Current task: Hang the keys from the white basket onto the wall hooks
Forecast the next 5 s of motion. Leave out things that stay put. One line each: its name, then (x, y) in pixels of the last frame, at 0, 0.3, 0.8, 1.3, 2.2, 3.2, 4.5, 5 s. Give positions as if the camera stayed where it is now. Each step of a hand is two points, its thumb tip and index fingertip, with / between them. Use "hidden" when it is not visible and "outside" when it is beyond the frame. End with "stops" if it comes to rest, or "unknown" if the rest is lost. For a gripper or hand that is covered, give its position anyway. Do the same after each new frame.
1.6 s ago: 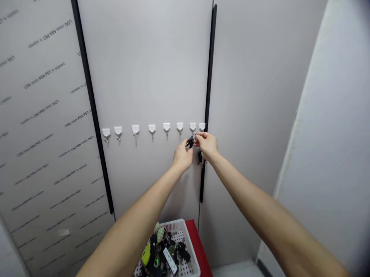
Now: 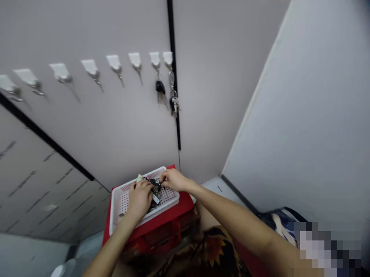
fanned bunch of black and silver keys: (157, 187) (156, 180) (154, 167) (140, 95) (146, 88) stops
lanyard keychain with lime green fob: (147, 189) (147, 189) (147, 189) (147, 189) (141, 191) (134, 193) (133, 129) (133, 131)
left hand: (153, 192)/(157, 188) (153, 185)/(154, 177) (141, 171)/(143, 165) (131, 95)/(135, 92) (134, 194)/(134, 184) (130, 192)/(134, 185) (123, 101)/(129, 103) (134, 187)/(135, 180)
right hand: (164, 185)/(161, 184) (156, 176)/(156, 177) (148, 162)/(147, 165) (135, 81)/(133, 81) (148, 186)/(146, 186) (135, 204)/(132, 206) (120, 86)/(119, 90) (145, 178)/(142, 176)

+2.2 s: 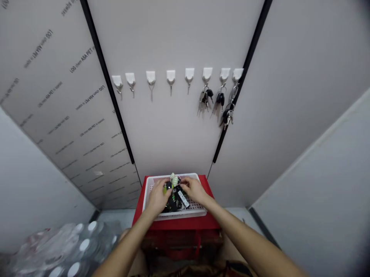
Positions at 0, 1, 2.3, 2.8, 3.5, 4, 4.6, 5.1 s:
lanyard keychain with lime green fob: (173, 188) (169, 187) (188, 129) (185, 132) stops
multi-ring keys with round green charm: (190, 198) (190, 198) (190, 198) (190, 198) (168, 184) (163, 179) (166, 184) (173, 169)
left hand: (170, 188)/(170, 179) (169, 185)/(170, 180) (189, 104)/(191, 107) (170, 182)/(171, 176) (167, 187)/(166, 187) (161, 180)/(160, 181) (161, 186)/(161, 185) (174, 165)/(177, 162)
right hand: (182, 185)/(179, 185) (170, 197)/(166, 198) (190, 92)/(188, 95) (183, 177)/(179, 174) (182, 191)/(177, 188) (173, 192)/(172, 191) (178, 182)/(179, 188) (175, 159)/(174, 163)

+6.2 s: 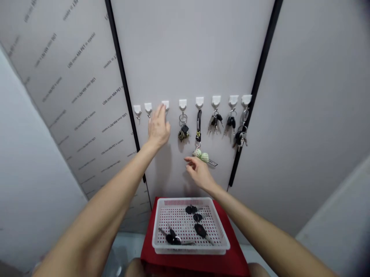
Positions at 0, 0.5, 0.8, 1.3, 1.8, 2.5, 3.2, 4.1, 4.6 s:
small pair of black-headed keys: (192, 209) (190, 210) (186, 212) (183, 208) (166, 139) (165, 123) stops
keys with oval black heads: (199, 227) (199, 227) (199, 227) (199, 227) (199, 227) (199, 227) (199, 234) (150, 145) (145, 126)
left hand: (165, 126)/(165, 110) (184, 212)/(188, 205) (184, 219)/(187, 211) (182, 212)/(184, 198) (166, 146)/(162, 135) (170, 168)/(171, 159) (183, 224)/(186, 219) (148, 141)/(146, 141) (144, 128)/(145, 125)
right hand: (188, 167)/(183, 161) (197, 211)/(191, 205) (188, 211)/(190, 212) (185, 202)/(182, 204) (166, 133)/(164, 134) (172, 140)/(169, 137) (198, 225)/(194, 226) (152, 134)/(151, 133) (149, 117)/(145, 117)

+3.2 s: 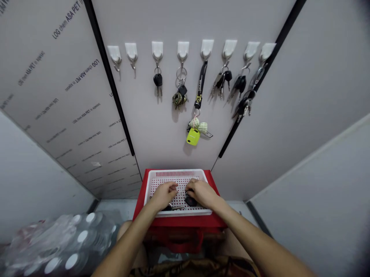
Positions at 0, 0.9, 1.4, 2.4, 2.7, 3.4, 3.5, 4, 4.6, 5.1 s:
keys with oval black heads: (191, 199) (138, 107) (130, 83) (135, 88) stops
black keys with silver clip: (169, 207) (169, 207) (169, 207) (167, 194) (163, 171) (154, 165) (153, 165) (149, 160) (140, 160) (138, 149)
left hand: (176, 192)/(179, 188) (136, 101)/(133, 101) (129, 83)/(129, 79) (158, 191)/(164, 183) (160, 179)/(161, 165) (147, 159)/(151, 163) (145, 159)/(148, 161) (141, 157)/(140, 153) (134, 156)/(130, 154) (135, 141)/(141, 138)
right hand: (191, 192)/(186, 192) (140, 90)/(139, 88) (135, 64)/(129, 66) (174, 193)/(167, 194) (167, 172)/(161, 171) (150, 176)/(154, 169) (152, 168)/(156, 165) (149, 165)/(148, 168) (145, 166)/(147, 171) (130, 125)/(131, 131)

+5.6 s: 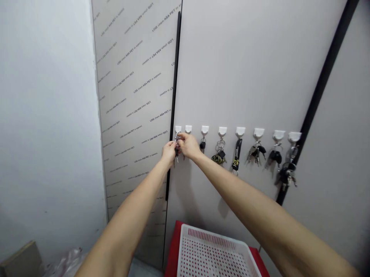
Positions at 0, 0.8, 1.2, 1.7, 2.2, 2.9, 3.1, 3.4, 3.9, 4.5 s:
multi-ring keys with round green charm: (219, 155) (219, 155) (219, 155) (219, 155) (219, 155) (219, 155) (219, 155) (219, 155) (223, 145) (217, 146)
small pair of black-headed keys: (202, 145) (202, 145) (202, 145) (202, 145) (204, 145) (212, 226) (242, 260) stops
keys with oval black heads: (186, 148) (186, 148) (186, 148) (186, 148) (186, 148) (186, 148) (186, 148) (187, 145) (193, 135) (211, 215)
black keys with silver clip: (177, 148) (177, 155) (177, 155) (177, 155) (177, 150) (200, 227) (212, 260) stops
left hand: (178, 142)/(178, 145) (192, 203)/(189, 197) (274, 184)/(242, 146) (225, 184)/(209, 164) (181, 152)/(178, 150) (202, 228)/(205, 219) (211, 223)/(209, 214) (196, 148)/(187, 145) (199, 141)/(197, 140) (211, 224)/(214, 223)
right hand: (180, 141)/(176, 135) (208, 219)/(202, 210) (278, 179)/(293, 149) (234, 185)/(227, 167) (203, 146)/(205, 144) (215, 230)/(211, 235) (218, 223)/(215, 224) (222, 155)/(225, 148) (233, 134)/(228, 132) (224, 138)/(219, 135)

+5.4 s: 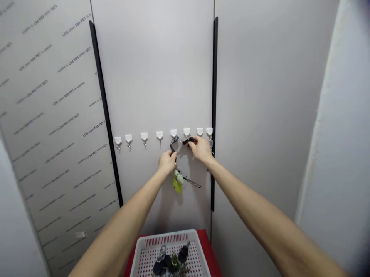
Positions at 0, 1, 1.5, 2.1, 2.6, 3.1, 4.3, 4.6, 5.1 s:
key bunch with long metal clasp: (212, 150) (210, 155) (209, 157) (212, 136) (180, 255) (176, 256) (181, 249) (180, 236) (180, 237)
black-headed keys on a ring: hidden (198, 148) (220, 149) (225, 130) (208, 188) (188, 259) stops
lanyard keychain with lime green fob: (177, 171) (155, 237) (152, 247) (149, 258) (151, 256) (140, 261) stops
left hand: (176, 152)/(177, 157) (157, 240)/(159, 233) unknown
right hand: (189, 142)/(188, 140) (199, 150)/(202, 140) (214, 147)/(214, 142) (219, 131)/(216, 131) (190, 256)/(186, 255) (193, 165)/(189, 186) (186, 235)/(184, 240) (187, 225)/(186, 229) (188, 232)/(189, 236)

